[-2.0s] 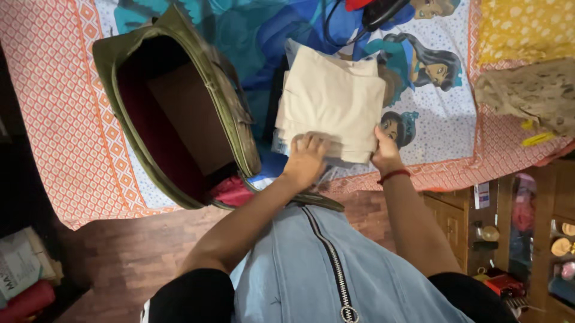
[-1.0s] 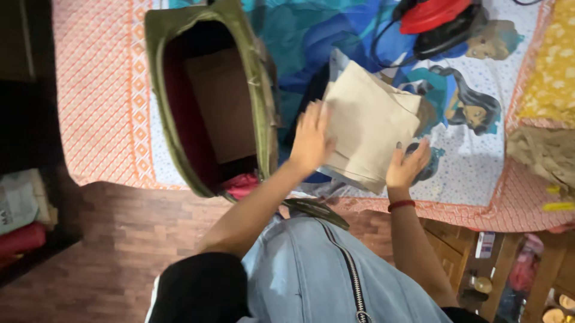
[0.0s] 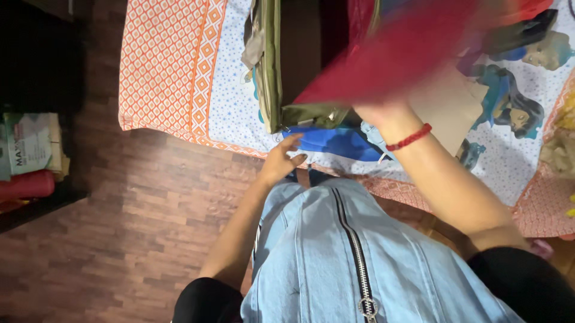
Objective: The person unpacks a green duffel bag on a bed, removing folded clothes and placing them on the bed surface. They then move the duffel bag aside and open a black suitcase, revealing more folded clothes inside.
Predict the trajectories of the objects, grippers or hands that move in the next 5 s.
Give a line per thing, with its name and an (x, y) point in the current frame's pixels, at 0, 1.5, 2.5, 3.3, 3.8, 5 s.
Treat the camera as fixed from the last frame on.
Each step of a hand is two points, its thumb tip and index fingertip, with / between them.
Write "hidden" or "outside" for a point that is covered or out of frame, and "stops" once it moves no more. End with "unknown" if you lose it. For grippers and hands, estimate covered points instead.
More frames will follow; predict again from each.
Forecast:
green duffel bag: (314, 58) (304, 48) (320, 39) (315, 42) (312, 43) (295, 35)
left hand: (305, 158)/(301, 135) (298, 115)/(307, 120) (330, 108)/(334, 113) (296, 29)/(300, 32) (302, 50)/(318, 57) (366, 114)/(374, 107)
right hand: (369, 55)/(345, 67) (351, 96)/(341, 63) (330, 120)/(332, 113) (324, 128)/(332, 115) (356, 116)/(372, 106) (363, 115)/(374, 107)

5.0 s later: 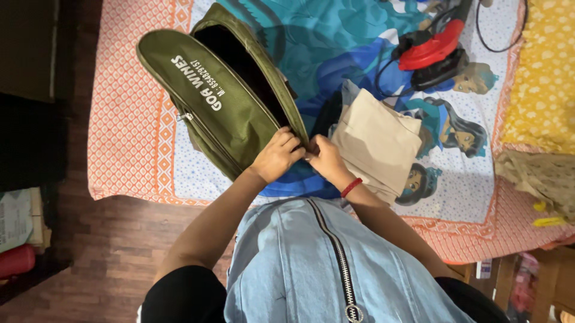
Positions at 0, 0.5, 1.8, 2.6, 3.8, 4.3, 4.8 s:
green duffel bag: (225, 99) (235, 124) (252, 113) (256, 87) (443, 120) stops
left hand: (297, 158)/(302, 151) (230, 70)/(229, 73) (224, 125)/(220, 132) (251, 162)/(241, 150) (292, 120)/(286, 120) (283, 152)/(270, 134) (285, 132)/(269, 124)
right hand: (303, 156)/(312, 148) (305, 176)/(306, 164) (277, 66)/(284, 64) (302, 121)/(309, 118) outside unknown

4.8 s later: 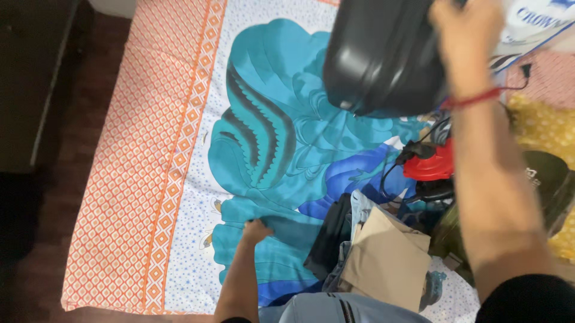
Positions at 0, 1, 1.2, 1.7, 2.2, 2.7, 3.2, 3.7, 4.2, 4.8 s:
black hard-shell suitcase: (391, 56) outside outside (232, 231) (196, 240) (207, 205) (202, 206) (206, 205) (200, 203) (176, 210)
left hand: (274, 227)/(258, 216) outside outside (138, 289)/(100, 290) (84, 321)/(53, 317) (116, 308)/(106, 299) (131, 278)/(128, 278) (223, 284)/(222, 281) (270, 288)/(269, 279) (214, 259)/(215, 251)
right hand: (442, 4)/(452, 8) outside (282, 271)/(291, 272) (342, 225)/(335, 226) (307, 222)/(289, 217) (290, 212)/(279, 213) (281, 233)/(279, 233) (281, 239)/(281, 234) (271, 273)/(265, 271) (291, 245)/(293, 245)

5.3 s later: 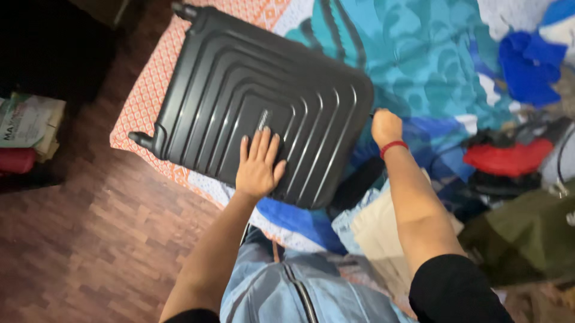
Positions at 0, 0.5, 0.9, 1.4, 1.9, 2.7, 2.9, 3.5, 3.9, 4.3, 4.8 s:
black hard-shell suitcase: (265, 109) (266, 119) (269, 106) (298, 142) (311, 149) (319, 149) (320, 159) (310, 152) (310, 149) (314, 149) (319, 159)
left hand: (284, 163)/(275, 136) (289, 166)/(280, 139) (292, 159)/(283, 131) (184, 164)/(168, 150) (216, 172)/(213, 160) (207, 182)/(211, 178) (205, 167)/(203, 167) (248, 50)/(242, 54) (259, 26)/(268, 35) (227, 116)/(233, 114) (219, 147)/(213, 149)
right hand: (379, 117)/(377, 117) (358, 68)/(357, 67) (357, 102)/(379, 90) (337, 187)/(365, 181) (289, 208)/(317, 175) (285, 217)/(326, 177) (287, 219)/(329, 180) (283, 201)/(325, 166) (282, 199)/(323, 165) (293, 186)/(325, 160) (329, 179)/(349, 159)

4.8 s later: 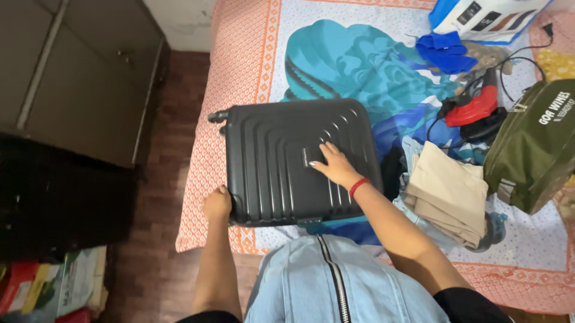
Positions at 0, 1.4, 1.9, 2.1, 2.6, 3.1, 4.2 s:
black hard-shell suitcase: (304, 161) (299, 147) (296, 152) (295, 153) stops
left hand: (222, 187)/(219, 193) (223, 99)/(198, 92) (305, 203)/(296, 166) (307, 203)/(297, 163) (300, 192)/(291, 166) (294, 179)/(290, 171) (305, 231)/(295, 199)
right hand: (313, 165)/(322, 145) (317, 112)/(294, 73) unknown

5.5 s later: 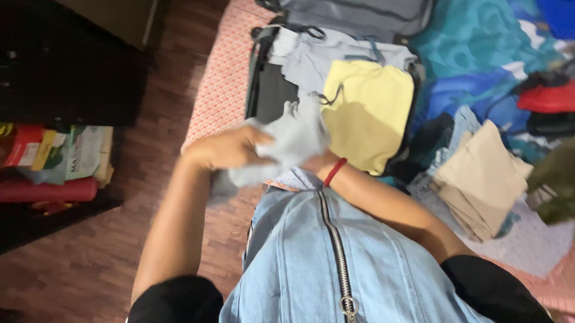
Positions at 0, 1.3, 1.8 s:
black hard-shell suitcase: (332, 85) (346, 89) (332, 77)
folded light grey sweatpants: (274, 148) (208, 99) (208, 99)
folded yellow garment: (368, 112) (368, 112) (366, 98)
left hand: (273, 165)/(280, 156) (257, 141)/(256, 138) (335, 119)/(321, 99)
right hand: (294, 112)/(268, 127) (324, 172)/(320, 167) (380, 123)/(395, 120)

